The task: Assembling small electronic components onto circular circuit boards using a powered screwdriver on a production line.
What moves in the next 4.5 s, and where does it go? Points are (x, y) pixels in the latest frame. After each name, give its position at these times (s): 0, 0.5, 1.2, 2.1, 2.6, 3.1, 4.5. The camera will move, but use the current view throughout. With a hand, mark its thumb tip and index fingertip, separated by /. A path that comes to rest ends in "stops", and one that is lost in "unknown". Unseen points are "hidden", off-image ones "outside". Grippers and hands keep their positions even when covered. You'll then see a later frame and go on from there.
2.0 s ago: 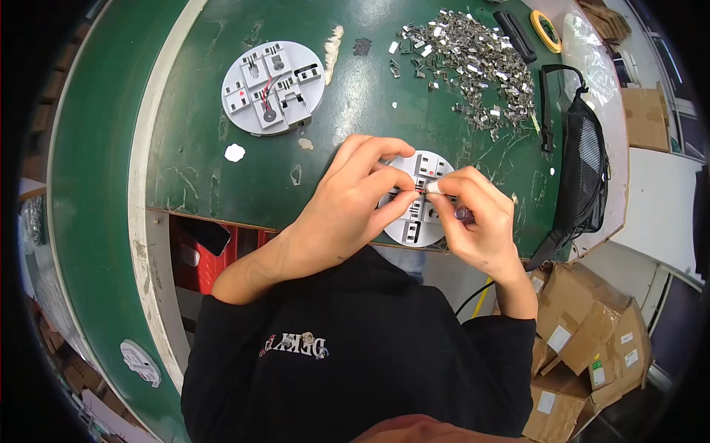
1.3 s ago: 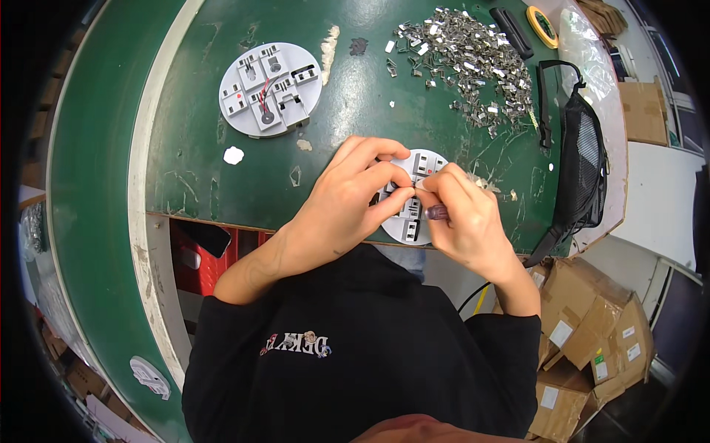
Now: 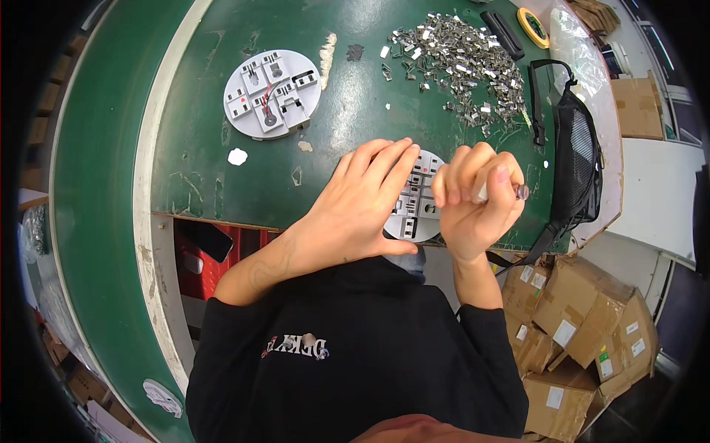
round grey plastic board: (413, 196) (393, 199) (117, 128) stops
round grey plastic board: (272, 94) (272, 94) (286, 91) (411, 167) (409, 163) (407, 156) (399, 149)
small dark-handled screwdriver: (518, 193) (558, 213) (400, 78) (485, 162) (469, 163) (464, 151) (449, 144)
left hand: (406, 241)/(418, 152) (381, 243)/(383, 145) (315, 127)/(258, 60) (396, 180)/(406, 162) (404, 171)/(413, 159) (402, 163)/(413, 152) (396, 170)/(401, 123)
right hand: (501, 159)/(483, 197) (545, 180)/(518, 210) (394, 84)/(401, 77) (445, 172)/(445, 161) (436, 172)/(435, 163) (431, 159)/(432, 152) (428, 141)/(426, 139)

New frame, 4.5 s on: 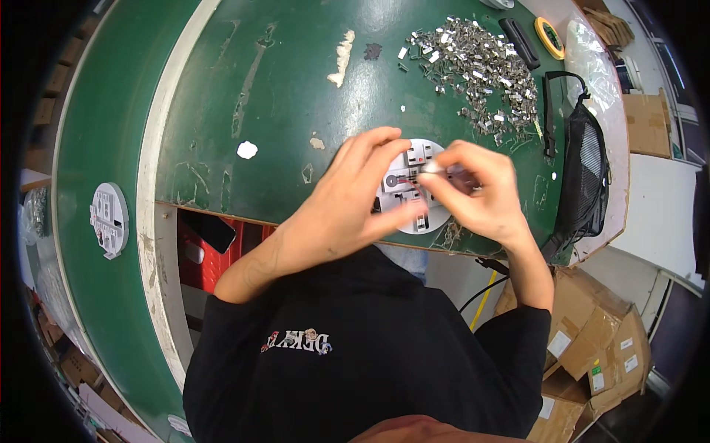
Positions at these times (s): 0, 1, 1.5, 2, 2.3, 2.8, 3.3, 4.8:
round grey plastic board: (413, 186) hidden hidden hidden (433, 150) (422, 141) (418, 137) (402, 144)
small dark-handled screwdriver: (464, 179) (527, 160) (477, 83) (499, 79) (475, 74) (506, 163) (495, 172) (462, 166)
right hand: (441, 174)/(440, 174) (488, 138)/(488, 184) (468, 76)/(465, 72) (478, 80)/(477, 68) (461, 74)/(461, 61) (460, 162)/(459, 150) (445, 167)/(450, 161) (433, 162)/(435, 158)

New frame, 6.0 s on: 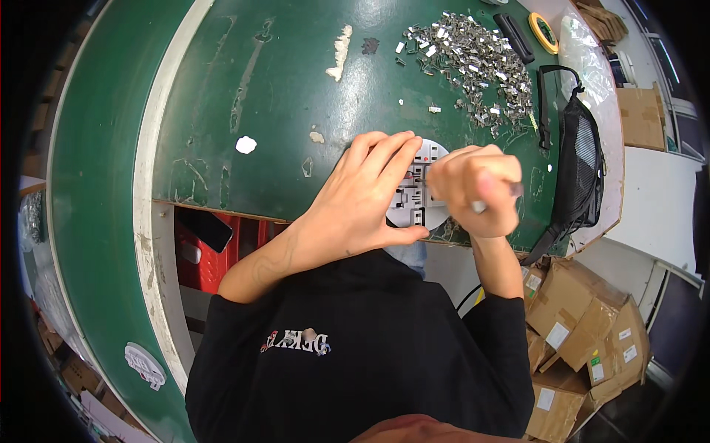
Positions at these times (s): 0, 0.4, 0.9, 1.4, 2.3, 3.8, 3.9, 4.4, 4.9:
round grey plastic board: (414, 186) (422, 193) (419, 225) (141, 91) (81, 148) stops
small dark-handled screwdriver: (515, 189) (525, 186) (548, 205) (521, 211) hidden (462, 169) (467, 170) (493, 192) (483, 210)
stack of round grey boards: hidden hidden outside outside outside (372, 12) stops
round grey plastic board: hidden hidden hidden hidden outside (406, 214) (410, 211) (418, 206) (418, 202)
left hand: (415, 228)/(420, 143) (414, 231)/(422, 144) (390, 226)/(386, 143) (211, 118)/(149, 89) (396, 15)/outside (382, 258)/(415, 180) (388, 253)/(415, 174) (411, 229)/(425, 187) (411, 210)/(416, 204)
right hand: (470, 174)/(470, 210) (505, 157)/(486, 196) (518, 163)/(500, 202) (487, 182)/(487, 214) outside (455, 169)/(449, 156) (457, 169)/(451, 156) (452, 201)/(450, 191) (443, 215)/(449, 208)

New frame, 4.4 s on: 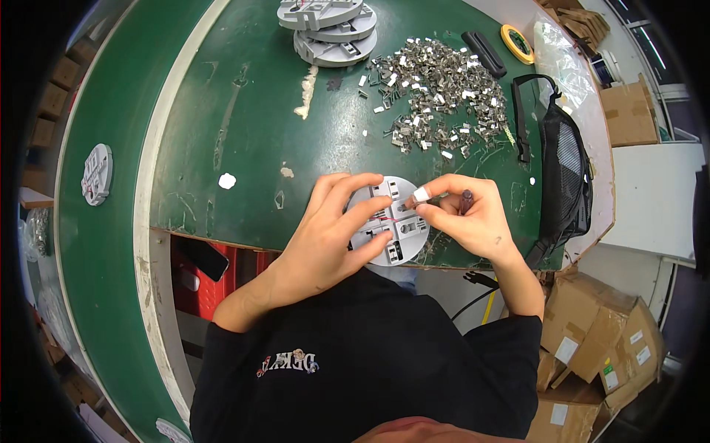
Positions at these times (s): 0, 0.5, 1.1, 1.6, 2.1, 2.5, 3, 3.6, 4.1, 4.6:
small dark-handled screwdriver: (465, 202) (453, 220) (447, 224) (420, 232) (417, 231) (498, 198) (454, 242) (456, 199) (449, 203) (481, 201)
left hand: (383, 243)/(391, 201) (381, 224)/(383, 218) (378, 228)/(380, 223) (372, 230)/(374, 220) (371, 232)/(372, 219) (385, 252)/(382, 194) (390, 265)/(385, 179) (393, 231)/(390, 211) (373, 237)/(379, 211) (389, 253)/(386, 181)
right hand: (423, 214)/(420, 204) (414, 228)/(418, 221) (408, 223)/(409, 215) (411, 225)/(398, 212) (412, 223)/(399, 216) (416, 207)/(445, 231) (398, 245)/(440, 257) (499, 176)/(479, 203) (467, 185)/(449, 214) (442, 201)/(459, 226)

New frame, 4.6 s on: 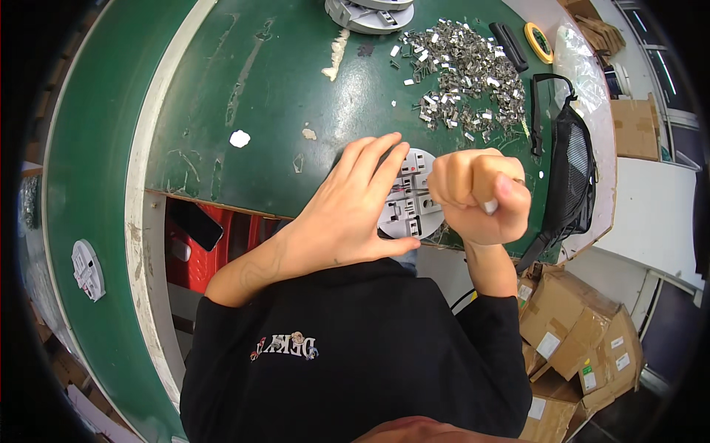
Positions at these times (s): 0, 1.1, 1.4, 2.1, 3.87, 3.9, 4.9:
small dark-handled screwdriver: (515, 184) (508, 164) (485, 154) (469, 137) (491, 179) (489, 178) (474, 170)
round grey plastic board: (407, 194) (88, 92) stops
round grey plastic board: hidden outside outside (296, 97) (306, 102) stops
round grey plastic board: hidden outside outside outside (401, 177) stops
left hand: (403, 224)/(412, 152) (192, 5)/(150, 25) outside (241, 156)/(250, 130) (391, 202)/(414, 153) (392, 198)/(413, 152) (399, 171)/(405, 165)
right hand: (484, 179)/(488, 205) (470, 157)/(492, 183) (440, 141)/(463, 167) (461, 137)/(466, 132) (454, 168)/(452, 155) (451, 168)/(449, 156) (423, 170)/(430, 166)

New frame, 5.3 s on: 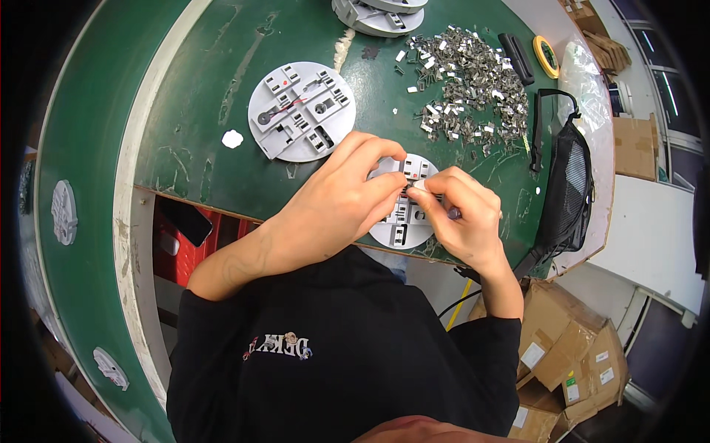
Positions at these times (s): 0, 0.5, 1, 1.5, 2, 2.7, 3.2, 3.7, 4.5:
small dark-handled screwdriver: (454, 212) (439, 209) (540, 187) (506, 187) (482, 159) (492, 184) (472, 231) (465, 236) (441, 215)
left hand: (390, 194)/(401, 183) (388, 194)/(399, 183) (397, 236)/(407, 162) (394, 243)/(404, 157) (395, 242)/(402, 157) (395, 234)/(409, 162) (402, 204)/(404, 199) unknown
right hand: (415, 193)/(423, 194) (413, 198)/(417, 196) (531, 151)/(512, 214) (498, 151)/(474, 203) (470, 152)/(474, 137) (459, 175)/(461, 165) (430, 212)/(435, 204) (425, 214)/(433, 206) (419, 206)/(415, 196)

